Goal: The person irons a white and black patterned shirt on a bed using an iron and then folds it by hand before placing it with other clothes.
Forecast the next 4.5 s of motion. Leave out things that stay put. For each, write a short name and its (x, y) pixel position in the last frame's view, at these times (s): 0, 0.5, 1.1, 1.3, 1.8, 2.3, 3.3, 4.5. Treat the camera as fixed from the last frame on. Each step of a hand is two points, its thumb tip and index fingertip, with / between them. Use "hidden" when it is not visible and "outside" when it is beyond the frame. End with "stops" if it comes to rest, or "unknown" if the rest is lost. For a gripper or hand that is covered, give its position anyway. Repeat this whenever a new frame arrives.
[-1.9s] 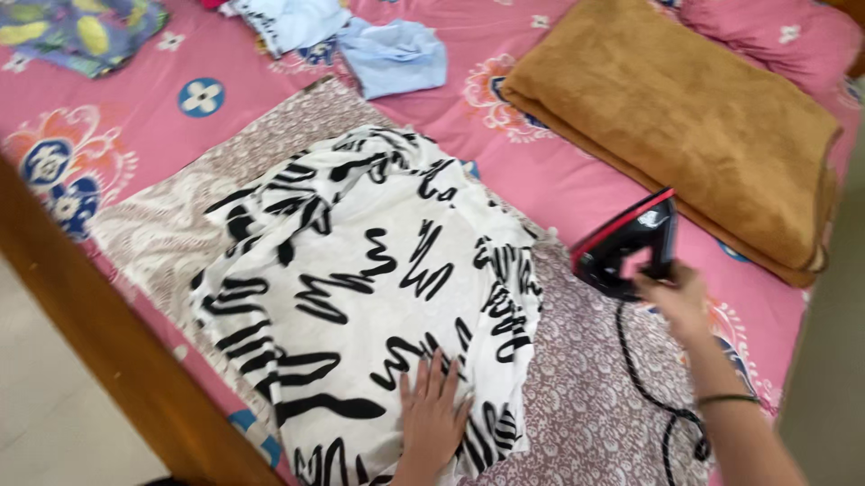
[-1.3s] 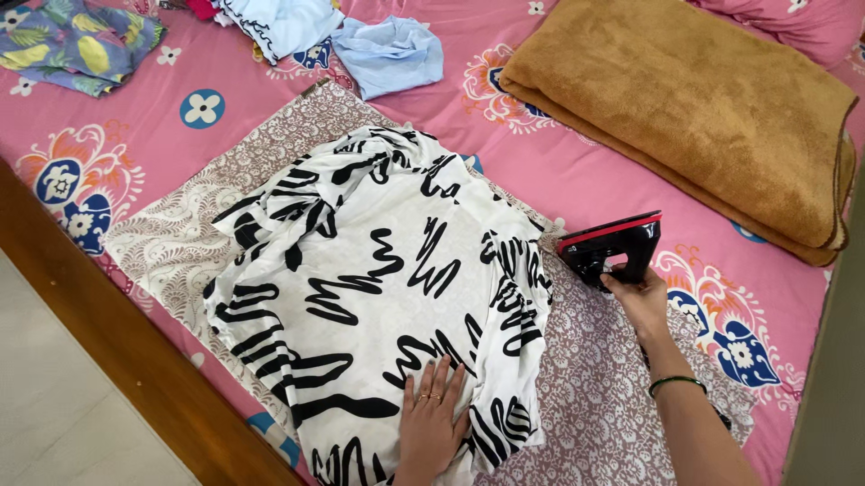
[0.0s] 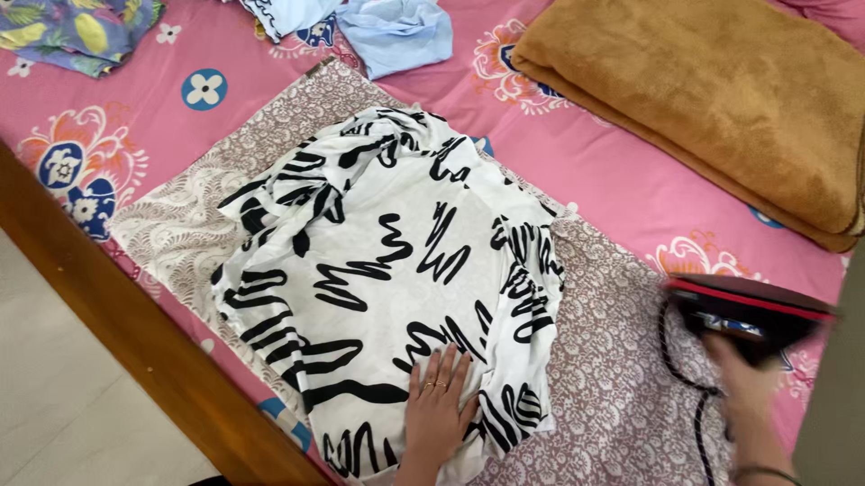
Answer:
black and red iron: (743, 316) (706, 290) (664, 262) (648, 263) (651, 254) (662, 275) stops
white and black patterned shirt: (392, 290) (392, 290) (392, 290) (392, 290) (392, 290) (410, 296) (491, 376) (415, 325)
left hand: (474, 396)/(463, 355) (468, 399)/(456, 357) (473, 398)/(459, 354) (471, 399)/(455, 355) (471, 395)/(456, 353) (481, 438)/(473, 412) (477, 458)/(487, 443) (264, 310)/(266, 314)
right hand: (711, 334)/(742, 329) (817, 276)/(853, 267) (646, 279)/(656, 272) (629, 279)/(631, 277) (624, 282)/(634, 273) (544, 309)/(568, 296) (693, 482)/(700, 466) (466, 194)/(473, 189)

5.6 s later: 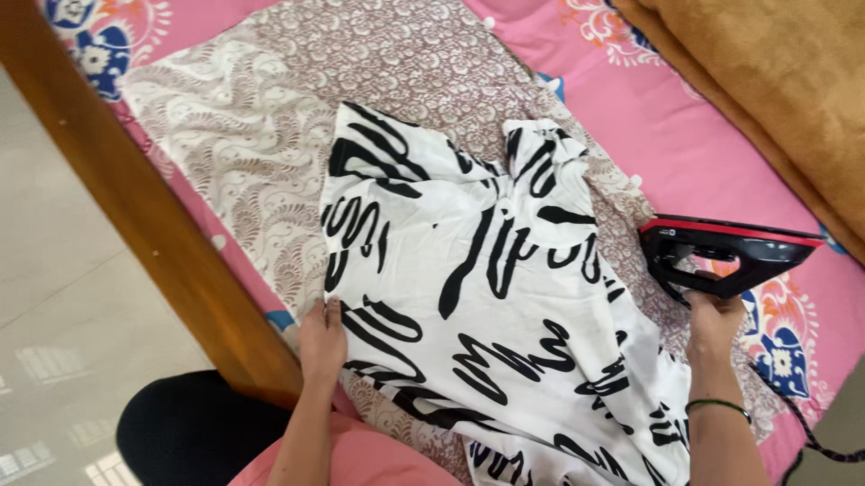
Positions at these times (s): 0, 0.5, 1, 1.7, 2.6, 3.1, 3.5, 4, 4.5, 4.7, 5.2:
black and red iron: (727, 254) (665, 262) (500, 233) (498, 215) (493, 313) (473, 294) (455, 266) (463, 317) (425, 292) (442, 294) (415, 317)
white and black patterned shirt: (500, 297) (495, 297) (467, 291) (454, 283) (439, 270) (439, 251) (421, 232) (416, 230) (429, 242) (435, 237) (436, 248)
left hand: (331, 297)/(328, 306) (331, 305)/(330, 314) (328, 311)/(324, 319) (317, 306)/(315, 315) (319, 323)/(311, 330) (317, 218)/(298, 219) (287, 202)/(279, 202) (284, 204)/(278, 206) (317, 270)/(303, 276) (327, 292)/(313, 289) (310, 296)/(308, 292)
right hand: (687, 291)/(704, 280) (647, 253)/(670, 257) (477, 196)/(511, 204) (468, 183)/(501, 189) (439, 277)/(476, 279) (408, 259)/(445, 262) (386, 233)/(424, 235) (386, 278)/(422, 276) (347, 264)/(383, 259) (362, 268)/(399, 264) (336, 288)/(373, 277)

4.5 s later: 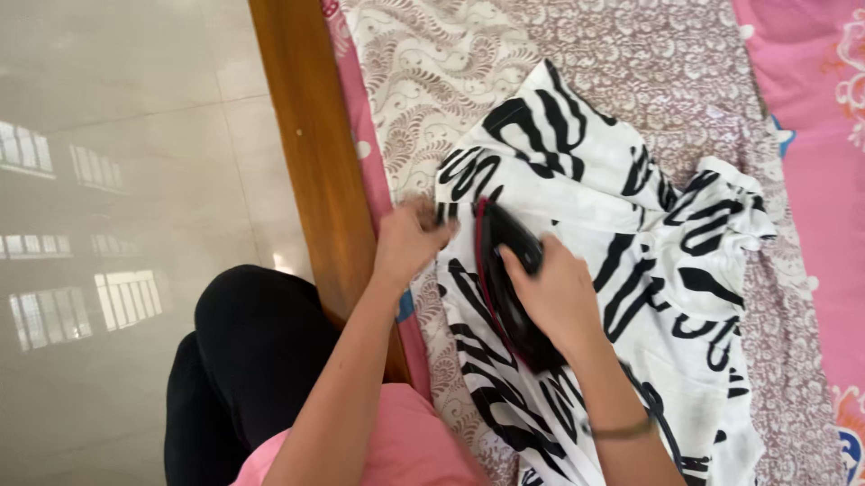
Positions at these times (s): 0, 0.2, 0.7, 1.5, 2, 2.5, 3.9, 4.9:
black and red iron: (514, 283) (525, 295) (487, 304) (455, 251) (522, 328) (574, 309) (665, 415) (564, 303)
white and black patterned shirt: (601, 277) (610, 274) (601, 284) (619, 306) (619, 306) (619, 306) (619, 306) (624, 337)
left hand: (451, 224)/(432, 219) (448, 249)/(433, 236) (431, 244)/(430, 238) (368, 188)/(369, 188) (443, 234)/(442, 215) (538, 282)/(510, 217) (524, 277)/(504, 220) (477, 347)/(462, 351)
right hand: (502, 247)/(534, 259) (513, 259)/(547, 273) (478, 265)/(512, 270) (445, 213)/(478, 221) (516, 292)/(550, 298) (578, 273)/(611, 288) (676, 378)/(698, 405) (557, 275)/(587, 283)

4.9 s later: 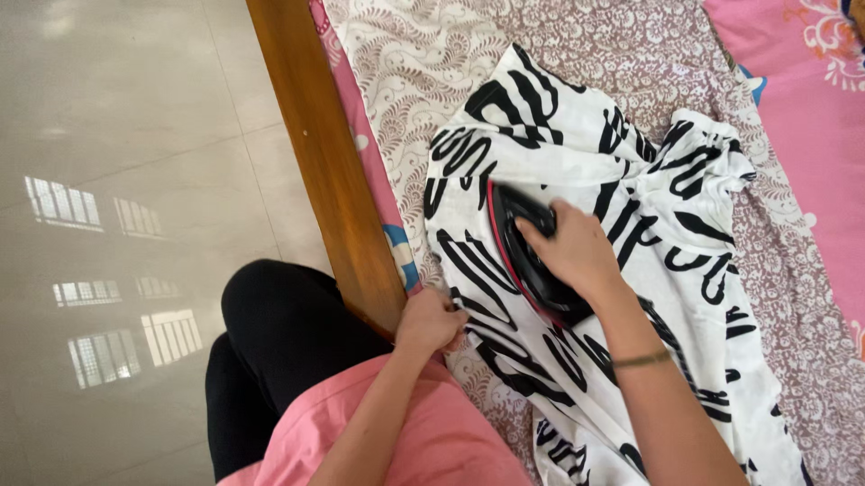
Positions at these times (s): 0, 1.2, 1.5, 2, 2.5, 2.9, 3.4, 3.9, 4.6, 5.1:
black and red iron: (532, 252) (498, 310) (514, 314) (656, 312) (615, 356) (567, 260) (551, 202) (518, 129) (506, 123) (489, 113)
white and black patterned shirt: (595, 277) (612, 290) (615, 292) (588, 290) (623, 272) (623, 272) (629, 219) (633, 222) (614, 252) (614, 252)
left hand: (463, 312)/(450, 320) (438, 336)/(415, 306) (436, 337)/(416, 307) (423, 330)/(403, 302) (494, 268)/(488, 238) (478, 213)/(456, 186) (492, 92)/(480, 96) (476, 87)/(474, 79) (439, 72)/(429, 73) (396, 94)/(408, 110)
right hand: (520, 226)/(552, 232) (488, 322)/(513, 306) (500, 319)/(529, 309) (664, 284)/(690, 298) (614, 324)/(641, 341) (555, 228)/(587, 236) (543, 188)/(573, 209) (511, 104)/(542, 115) (492, 119)/(517, 124) (474, 105)/(501, 108)

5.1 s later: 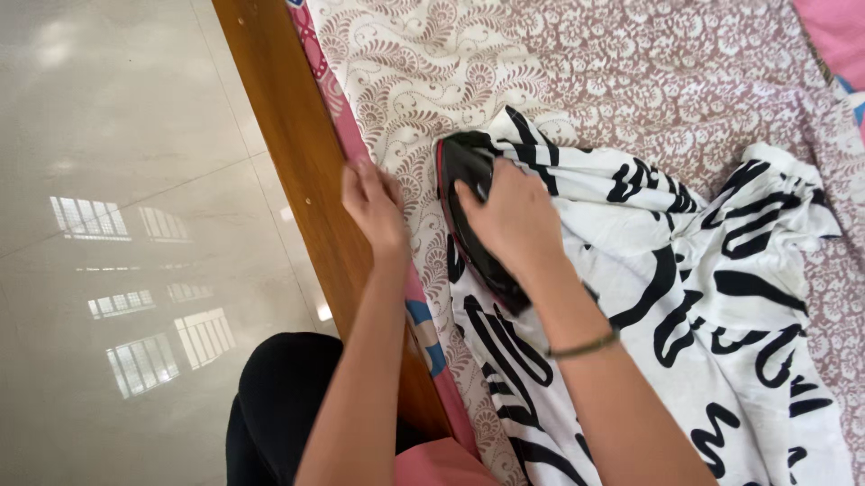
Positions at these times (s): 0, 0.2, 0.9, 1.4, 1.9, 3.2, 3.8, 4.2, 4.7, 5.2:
black and red iron: (473, 216) (421, 268) (345, 276) outside outside outside hidden hidden hidden hidden
white and black patterned shirt: (642, 304) (642, 304) (642, 304) (642, 304) (642, 304) (642, 304) (642, 384) outside hidden hidden
left hand: (366, 163)/(381, 179) (387, 200)/(396, 220) (338, 171)/(351, 194) (364, 195)/(370, 203) (627, 368)/(625, 311) (623, 371)/(630, 305) (637, 397)/(653, 341) unknown
right hand: (458, 190)/(493, 189) (460, 260)/(493, 258) (448, 261)/(487, 267) (475, 331)/(506, 310) outside outside outside unknown

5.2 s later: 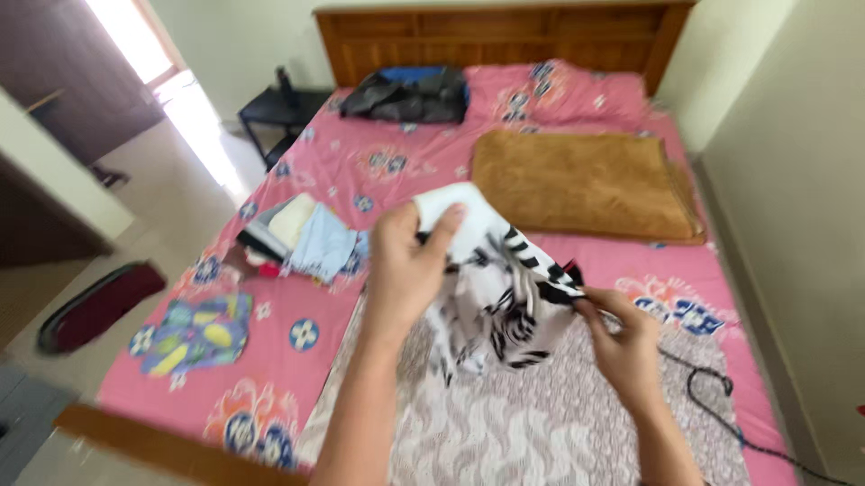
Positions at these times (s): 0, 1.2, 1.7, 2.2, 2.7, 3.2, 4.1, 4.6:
white and black patterned shirt: (493, 283) (508, 287) (532, 281) (499, 299) (482, 337) (530, 373) (633, 353) (607, 379)
left hand: (467, 221)/(453, 230) (465, 194)/(450, 214) (516, 186)/(529, 167) (504, 203)/(486, 157) (531, 243)/(539, 239) (472, 302)/(490, 306) (553, 389)/(558, 351) (449, 297)/(448, 277)
right hand: (586, 311)/(588, 297) (671, 232)/(673, 218) (491, 360)/(519, 340) (540, 358)/(547, 350) (539, 269)/(550, 242) (612, 247)/(599, 231) (723, 206)/(703, 199) (767, 263)/(735, 263)

